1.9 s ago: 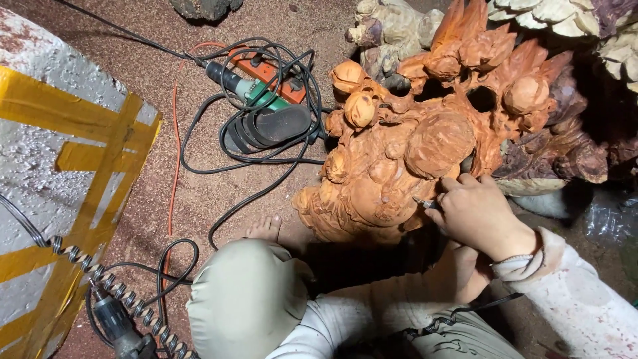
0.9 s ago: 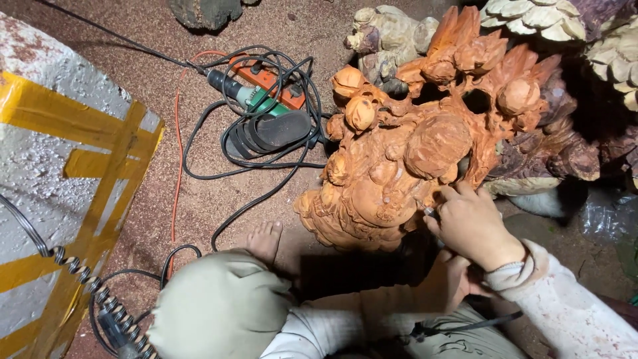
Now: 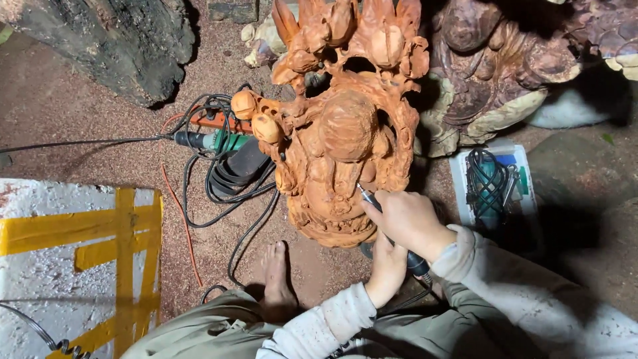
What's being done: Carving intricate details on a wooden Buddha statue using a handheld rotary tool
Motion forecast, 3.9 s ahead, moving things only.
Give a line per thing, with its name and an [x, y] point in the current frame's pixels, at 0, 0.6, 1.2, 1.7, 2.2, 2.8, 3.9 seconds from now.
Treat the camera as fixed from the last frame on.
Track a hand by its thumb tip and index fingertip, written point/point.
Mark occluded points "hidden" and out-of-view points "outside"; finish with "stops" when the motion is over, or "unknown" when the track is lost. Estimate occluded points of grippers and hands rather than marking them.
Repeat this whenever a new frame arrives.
black handheld rotary carving tool: [395, 233] [395, 231] [400, 231] [404, 211] [394, 200] stops
left hand: [407, 236]/[403, 222] [408, 233]/[406, 222] [411, 230]/[416, 226] [413, 224]/[430, 213] [417, 209]/[424, 209] [417, 202]/[437, 197] [430, 199]/[440, 195]
right hand: [365, 205]/[387, 212] [366, 202]/[391, 210] [370, 200]/[396, 213] [371, 202]/[394, 200] [362, 191]/[383, 180] [374, 190]/[392, 181] [373, 187]/[387, 172]

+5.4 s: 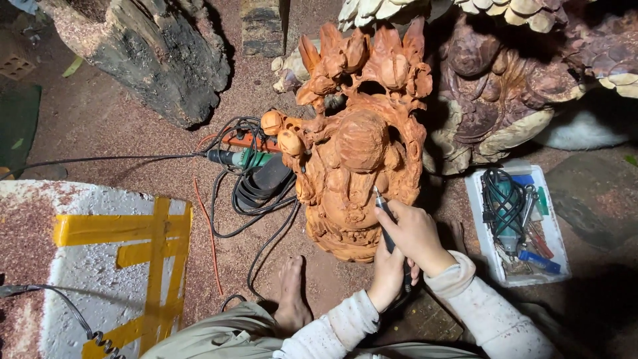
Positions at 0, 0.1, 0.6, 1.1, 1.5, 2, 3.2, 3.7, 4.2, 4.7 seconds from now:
black handheld rotary carving tool: [391, 237] [391, 238] [392, 238] [389, 238] [387, 238] [387, 234] [380, 232] [372, 236] [354, 225] [354, 222]
left hand: [406, 238]/[407, 233] [406, 238]/[408, 236] [407, 240]/[409, 236] [406, 238]/[407, 237] [403, 239]/[405, 237] [402, 241]/[397, 241] [395, 238]/[392, 240] [382, 252]/[379, 246] [367, 238]/[346, 244] [352, 232]/[338, 234]
right hand: [380, 212]/[391, 222] [379, 213]/[389, 221] [384, 213]/[395, 224] [380, 212]/[389, 222] [378, 214]/[389, 224] [383, 209]/[386, 221] [375, 205]/[381, 220] [373, 209]/[374, 225] [370, 201]/[367, 217] [377, 198]/[370, 216]

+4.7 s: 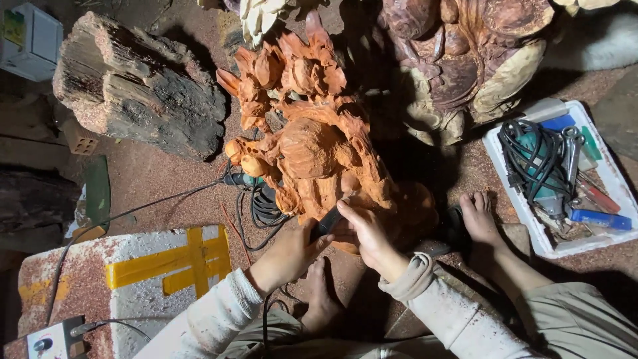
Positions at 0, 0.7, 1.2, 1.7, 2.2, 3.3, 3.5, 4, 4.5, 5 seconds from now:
black handheld rotary carving tool: [325, 225] [328, 232] [326, 229] [333, 242] [343, 233] [346, 237] [361, 238] [356, 242] [352, 248] [351, 250]
left hand: [325, 236]/[318, 238] [333, 245]/[326, 251] [333, 240]/[323, 245] [340, 255]/[336, 250] [352, 246]/[346, 252] [353, 249]/[351, 255] [367, 246]/[370, 242] [362, 254]/[368, 250] [357, 257]/[365, 256] [357, 258]/[366, 254]
right hand: [337, 199]/[339, 216] [345, 210]/[330, 216] [344, 206]/[342, 226] [344, 213]/[340, 232] [351, 206]/[340, 211] [350, 207]/[351, 229] [357, 209]/[353, 219] [347, 213]/[348, 225] [337, 220]/[343, 232] [335, 222]/[346, 234]

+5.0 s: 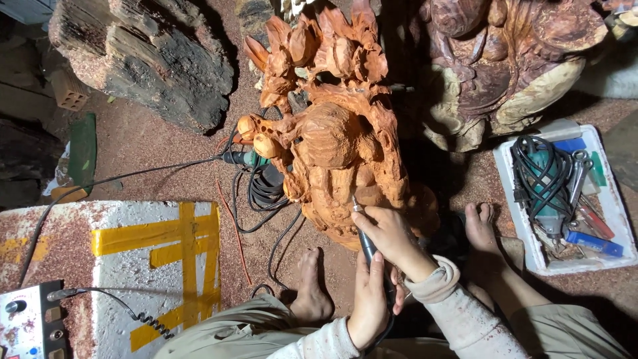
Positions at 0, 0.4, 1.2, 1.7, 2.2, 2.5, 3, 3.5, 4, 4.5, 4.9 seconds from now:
black handheld rotary carving tool: [368, 245] [369, 246] [375, 246] [371, 247] [370, 247] [368, 244] [368, 247] [371, 246] [373, 248] [387, 242] [385, 242]
left hand: [376, 254]/[383, 252] [377, 256]/[385, 256] [383, 258]/[388, 257] [381, 259]/[387, 257] [378, 258]/[385, 253] [376, 256]/[384, 252] [377, 261]/[383, 248] [380, 258]/[386, 254] [382, 259]/[387, 247] [397, 254]/[391, 235] [400, 252]/[392, 232]
right hand: [353, 216]/[362, 229] [356, 217]/[367, 231] [364, 218]/[369, 227] [358, 222]/[366, 231] [356, 221]/[371, 230] [355, 217]/[366, 226] [355, 224]/[363, 230] [358, 223]/[368, 227] [358, 225]/[367, 228] [364, 218]/[376, 223] [359, 220]/[366, 217]

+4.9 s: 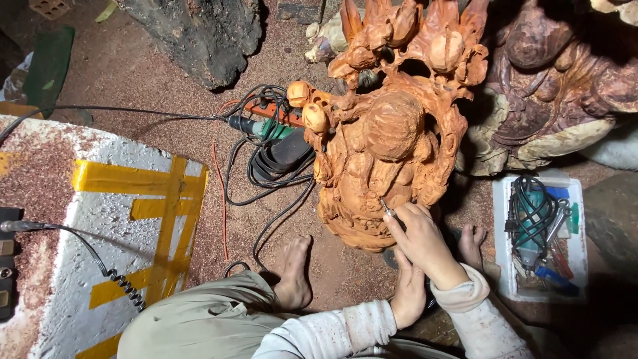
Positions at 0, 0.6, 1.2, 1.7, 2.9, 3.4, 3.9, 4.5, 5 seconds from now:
black handheld rotary carving tool: [406, 246] [408, 247] [407, 249] [407, 249] [410, 242] [406, 241] [415, 241] [418, 241] [414, 236]
left hand: [418, 259]/[409, 239] [423, 258]/[414, 237] [418, 260]/[409, 237] [417, 259]/[407, 237] [419, 258]/[417, 253] [416, 257]/[414, 255] [425, 258]/[423, 257] [425, 255]/[421, 254] [422, 251]/[420, 249]
right hand: [388, 219]/[392, 217] [389, 222]/[392, 221] [389, 223]/[392, 219] [389, 222]/[393, 222] [411, 208]/[407, 226] [407, 210]/[399, 222] [415, 211]/[411, 228] [422, 207]/[415, 226] [420, 205]/[409, 220]

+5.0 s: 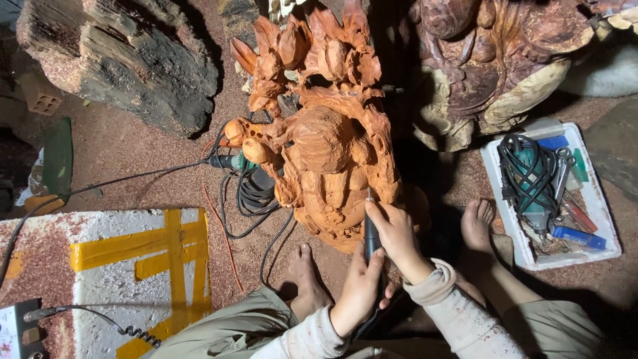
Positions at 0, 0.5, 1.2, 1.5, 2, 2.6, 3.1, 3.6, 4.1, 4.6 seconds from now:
black handheld rotary carving tool: [372, 237] [368, 239] [353, 231] [353, 228] [351, 230] [359, 236] [356, 236] [358, 235] [357, 234] [352, 237]
left hand: [380, 251]/[381, 248] [379, 254]/[378, 252] [360, 245]/[360, 239] [360, 249]/[354, 228] [360, 251]/[350, 231] [363, 252]/[366, 241] [362, 251]/[366, 243] [364, 250]/[368, 243] [363, 248]/[368, 245] [360, 253]/[365, 248]
right hand: [368, 206]/[367, 221] [364, 206]/[364, 222] [367, 203]/[353, 210] [367, 202]/[360, 219] [362, 202]/[355, 219] [358, 210]/[358, 217] [354, 209]/[357, 219] [357, 208]/[357, 215] [355, 206]/[354, 215] [347, 210]/[349, 223]

